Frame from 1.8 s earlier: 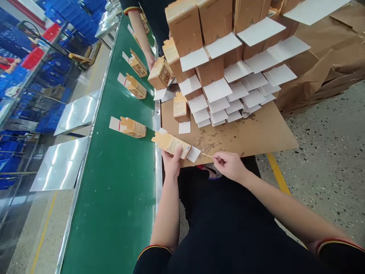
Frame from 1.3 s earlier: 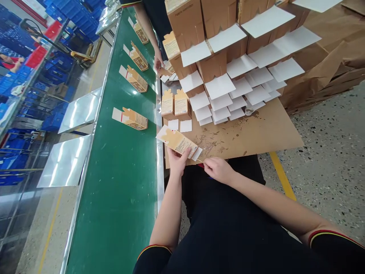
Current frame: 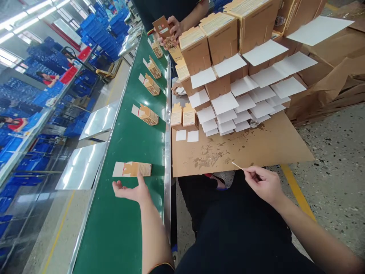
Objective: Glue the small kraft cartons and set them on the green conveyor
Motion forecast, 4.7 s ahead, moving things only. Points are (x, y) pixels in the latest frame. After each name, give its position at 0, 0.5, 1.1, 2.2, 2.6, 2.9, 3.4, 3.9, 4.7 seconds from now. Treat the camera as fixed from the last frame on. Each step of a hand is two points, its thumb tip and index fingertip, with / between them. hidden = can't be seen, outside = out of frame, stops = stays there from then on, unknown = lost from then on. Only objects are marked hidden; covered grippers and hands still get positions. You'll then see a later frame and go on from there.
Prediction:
thin wooden glue stick: (238, 167) (248, 147) (248, 134) (218, 176) (223, 173) (231, 165) (239, 163) (210, 161) (219, 175)
small kraft carton: (177, 116) (176, 116) (183, 148) (192, 154) (139, 169) (142, 132) stops
small kraft carton: hidden hidden (176, 128) (176, 128) (176, 128) (176, 128) (170, 138) (179, 154) (193, 158)
left hand: (142, 172)/(118, 181) (178, 119)/(176, 121) (195, 155)/(183, 147) (205, 161)/(191, 152) (155, 165)/(136, 167) (139, 164)/(130, 163) (172, 140)/(168, 139) (186, 155)/(179, 148) (204, 161)/(186, 159)
right hand: (244, 170)/(242, 174) (252, 152)/(249, 154) (249, 140)/(246, 141) (225, 178)/(226, 185) (229, 175)/(228, 181) (237, 169)/(236, 173) (245, 168)/(243, 171) (214, 165)/(215, 171) (224, 178)/(224, 184)

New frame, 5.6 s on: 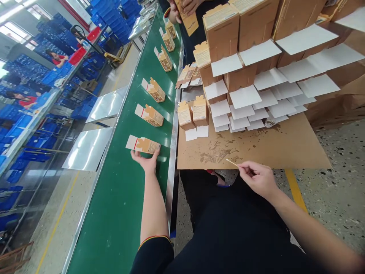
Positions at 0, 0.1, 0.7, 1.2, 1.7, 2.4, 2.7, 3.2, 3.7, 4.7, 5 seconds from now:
thin wooden glue stick: (233, 163) (250, 161) (273, 125) (217, 155) (216, 164) (230, 169) (241, 161) (253, 157) (276, 131) (214, 162) (212, 161)
small kraft carton: (147, 145) (166, 70) stops
small kraft carton: (185, 116) (185, 116) (177, 125) (191, 143) (199, 146) (147, 158) (166, 116) stops
small kraft carton: hidden hidden hidden hidden (183, 120) (183, 120) (183, 120) (183, 120) (184, 126) (186, 145) (186, 146)
left hand: (156, 150)/(133, 151) (146, 154)/(127, 158) (178, 126)/(176, 124) (199, 147)/(187, 139) (207, 153)/(190, 146) (158, 155)/(138, 159) (156, 147)/(140, 145) (177, 122)/(172, 118) unknown
right hand: (239, 168)/(238, 172) (255, 166)/(253, 169) (275, 126)/(278, 129) (223, 159)/(220, 163) (222, 168)/(222, 174) (237, 173)/(236, 178) (243, 165)/(243, 169) (256, 162)/(255, 165) (279, 138)/(279, 141) (222, 165)/(221, 170) (215, 165)/(215, 172)

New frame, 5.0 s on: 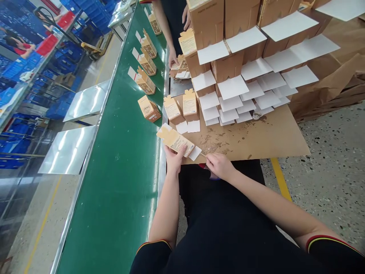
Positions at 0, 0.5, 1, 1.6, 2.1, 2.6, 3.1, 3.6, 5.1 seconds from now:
thin wooden glue stick: (204, 155) (214, 166) (221, 161) (256, 157) (264, 119) (214, 152) (199, 163) (209, 171) (262, 118)
small kraft carton: (176, 141) (187, 148) (134, 152) (141, 85) stops
small kraft carton: (173, 110) (173, 110) (173, 110) (173, 110) (167, 120) (176, 143) (182, 147) (184, 148) (139, 111)
left hand: (186, 145)/(173, 139) (199, 153)/(184, 147) (147, 149)/(128, 152) (140, 141)/(131, 142) (171, 125)/(167, 122) (188, 151)/(174, 141) (194, 154)/(179, 147) (196, 154)/(183, 147) unknown
right hand: (207, 159)/(207, 165) (220, 168)/(219, 175) (228, 165)/(226, 170) (260, 161)/(257, 164) (265, 124)/(266, 127) (222, 155)/(220, 159) (206, 165)/(206, 172) (216, 174)/(214, 180) (263, 120)/(265, 124)

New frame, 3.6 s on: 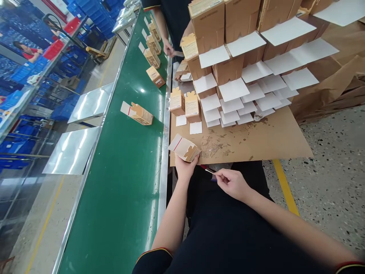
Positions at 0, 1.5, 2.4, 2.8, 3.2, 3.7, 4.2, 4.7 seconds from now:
thin wooden glue stick: (210, 172) (263, 120) (196, 162) (210, 167) (217, 165) (225, 159) (245, 154) (263, 117)
small kraft carton: (186, 149) (142, 112) stops
small kraft carton: (177, 102) hidden (177, 147) (183, 151) (135, 164) (131, 159) (134, 147) (134, 147)
small kraft carton: hidden hidden (178, 99) (178, 99) (178, 99) (178, 99) (178, 99) (167, 139)
right hand: (217, 175)/(215, 181) (264, 121)/(266, 126) (201, 165)/(203, 171) (215, 170)/(214, 176) (223, 168)/(221, 172) (231, 164)/(230, 168) (250, 159)/(248, 162) (265, 122)/(265, 123)

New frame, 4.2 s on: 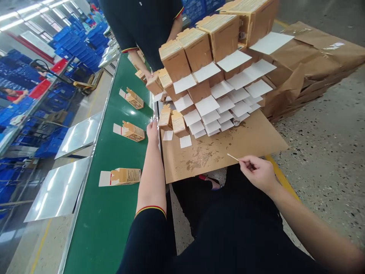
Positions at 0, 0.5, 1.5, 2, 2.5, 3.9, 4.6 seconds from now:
thin wooden glue stick: (233, 158) (242, 121) (202, 162) (218, 165) (224, 161) (247, 130) (242, 127)
small kraft carton: (165, 117) (160, 157) (176, 154) (187, 154) (141, 176) (137, 120) (137, 120)
small kraft carton: (155, 83) (155, 83) (155, 83) (155, 83) (155, 83) (162, 129) (159, 166)
left hand: (156, 120)/(158, 123) (158, 163)/(151, 163) (189, 158)/(176, 153) (197, 162)/(180, 156) (158, 173)/(130, 177) (167, 127)/(165, 130) (151, 173)/(162, 157)
right hand: (239, 161)/(238, 165) (245, 125)/(245, 126) (206, 165)/(208, 170) (224, 168)/(226, 174) (228, 163)/(228, 168) (253, 133)/(250, 136) (247, 129)/(246, 133)

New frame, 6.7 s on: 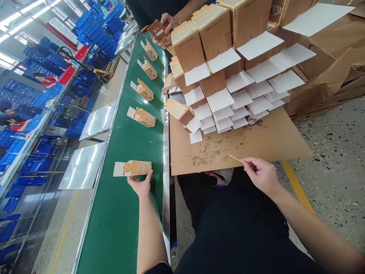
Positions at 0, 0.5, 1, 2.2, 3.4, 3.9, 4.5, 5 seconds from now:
thin wooden glue stick: (236, 158) (259, 126) (254, 126) (223, 177) (258, 151) (257, 120) (211, 160) (213, 172)
small kraft carton: (137, 168) (140, 120) stops
small kraft carton: (179, 112) (179, 113) (169, 141) (191, 155) (137, 151) stops
small kraft carton: hidden hidden (174, 126) (174, 126) (174, 126) (171, 150) (186, 153) (194, 156)
left hand: (149, 171)/(130, 175) (171, 106)/(178, 114) (172, 142)/(167, 134) (200, 160)/(182, 157) (158, 132)/(153, 131) (173, 151)/(171, 144) (196, 157)/(179, 151) (204, 159)/(185, 156)
right hand: (243, 162)/(240, 166) (262, 129)/(259, 133) (254, 131)/(251, 135) (231, 178)/(228, 184) (266, 154)/(262, 156) (263, 121)/(263, 127) (214, 164)/(212, 168) (220, 174)/(217, 179)

